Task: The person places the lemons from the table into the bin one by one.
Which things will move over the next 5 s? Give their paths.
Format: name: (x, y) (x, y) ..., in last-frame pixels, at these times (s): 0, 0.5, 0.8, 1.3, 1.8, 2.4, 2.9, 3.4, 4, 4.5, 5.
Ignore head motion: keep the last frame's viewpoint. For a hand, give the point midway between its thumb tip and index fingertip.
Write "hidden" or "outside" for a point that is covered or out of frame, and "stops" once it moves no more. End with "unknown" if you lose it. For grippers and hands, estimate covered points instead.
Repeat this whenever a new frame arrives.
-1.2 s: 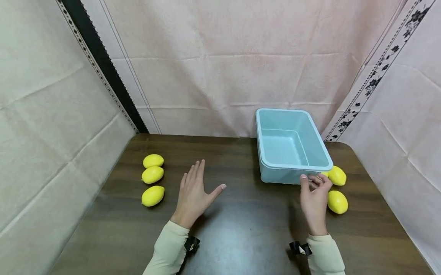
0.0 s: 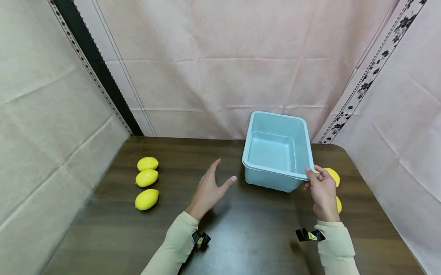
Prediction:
light blue plastic bin: (277, 151) (264, 157) (262, 158) (255, 160) (250, 161) (249, 163) (245, 166) (241, 169) (239, 174) (237, 177) (234, 178)
left hand: (226, 167) (222, 166) (221, 163) (218, 161) (214, 161) (209, 165) (204, 166) (197, 167) (194, 163) (191, 161) (189, 161)
right hand: (308, 167) (287, 174) (280, 178) (260, 183) (243, 187) (256, 184) (295, 165) (302, 157) (288, 165) (281, 174) (281, 178)

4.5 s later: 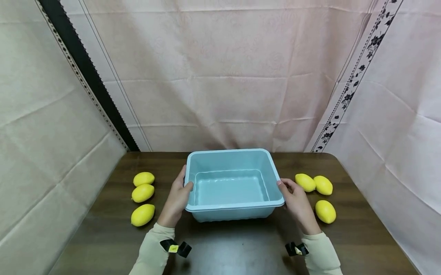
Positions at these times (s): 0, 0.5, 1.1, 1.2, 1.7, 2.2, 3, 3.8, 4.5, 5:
yellow lemon: (305, 183) (305, 183) (305, 183) (305, 183) (305, 183) (305, 183) (305, 183) (302, 182) (293, 183) (288, 188)
right hand: (275, 181) (275, 185) (274, 186) (274, 186) (274, 187) (280, 181) (289, 169) (291, 174) (288, 182) (284, 187)

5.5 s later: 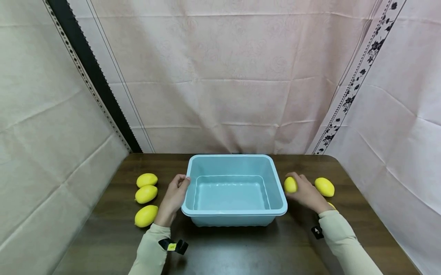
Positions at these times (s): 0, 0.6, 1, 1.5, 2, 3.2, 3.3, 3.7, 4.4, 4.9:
yellow lemon: (291, 185) (293, 175) (290, 168) (281, 165) (267, 165) (257, 171) (257, 171) (254, 175) (251, 176) (246, 181)
right hand: (284, 185) (286, 174) (283, 167) (275, 164) (261, 165) (251, 170) (250, 171) (247, 175) (245, 177) (244, 179)

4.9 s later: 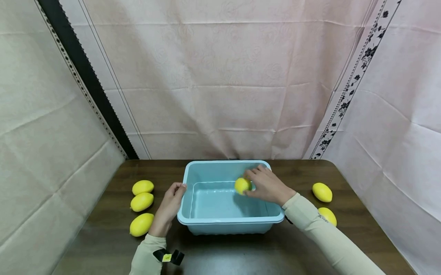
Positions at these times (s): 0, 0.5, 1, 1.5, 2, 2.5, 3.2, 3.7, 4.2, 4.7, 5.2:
yellow lemon: (243, 186) (254, 215) stops
left hand: (185, 185) (185, 185) (185, 185) (185, 185) (184, 185) (185, 185) (185, 185) (180, 182) (175, 187) (161, 208) (153, 220)
right hand: (242, 185) (242, 181) (250, 178) (259, 176) (270, 173) (275, 179) (269, 185) stops

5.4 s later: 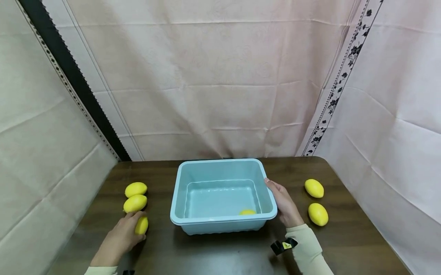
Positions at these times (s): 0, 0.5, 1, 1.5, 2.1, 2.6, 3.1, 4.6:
yellow lemon: (139, 225) (140, 228) (142, 227) (144, 226) (144, 219) (144, 208) (150, 197) (183, 183)
left hand: (145, 226) (144, 227) (147, 226) (149, 224) (149, 215) (150, 203) (156, 191) (186, 181)

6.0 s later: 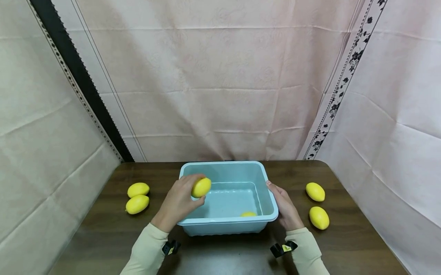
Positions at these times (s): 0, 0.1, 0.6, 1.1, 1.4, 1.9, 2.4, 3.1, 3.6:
yellow lemon: (201, 187) (201, 187) (207, 201) stops
left hand: (203, 188) (204, 188) (203, 186) (198, 184) (192, 184) (179, 182) stops

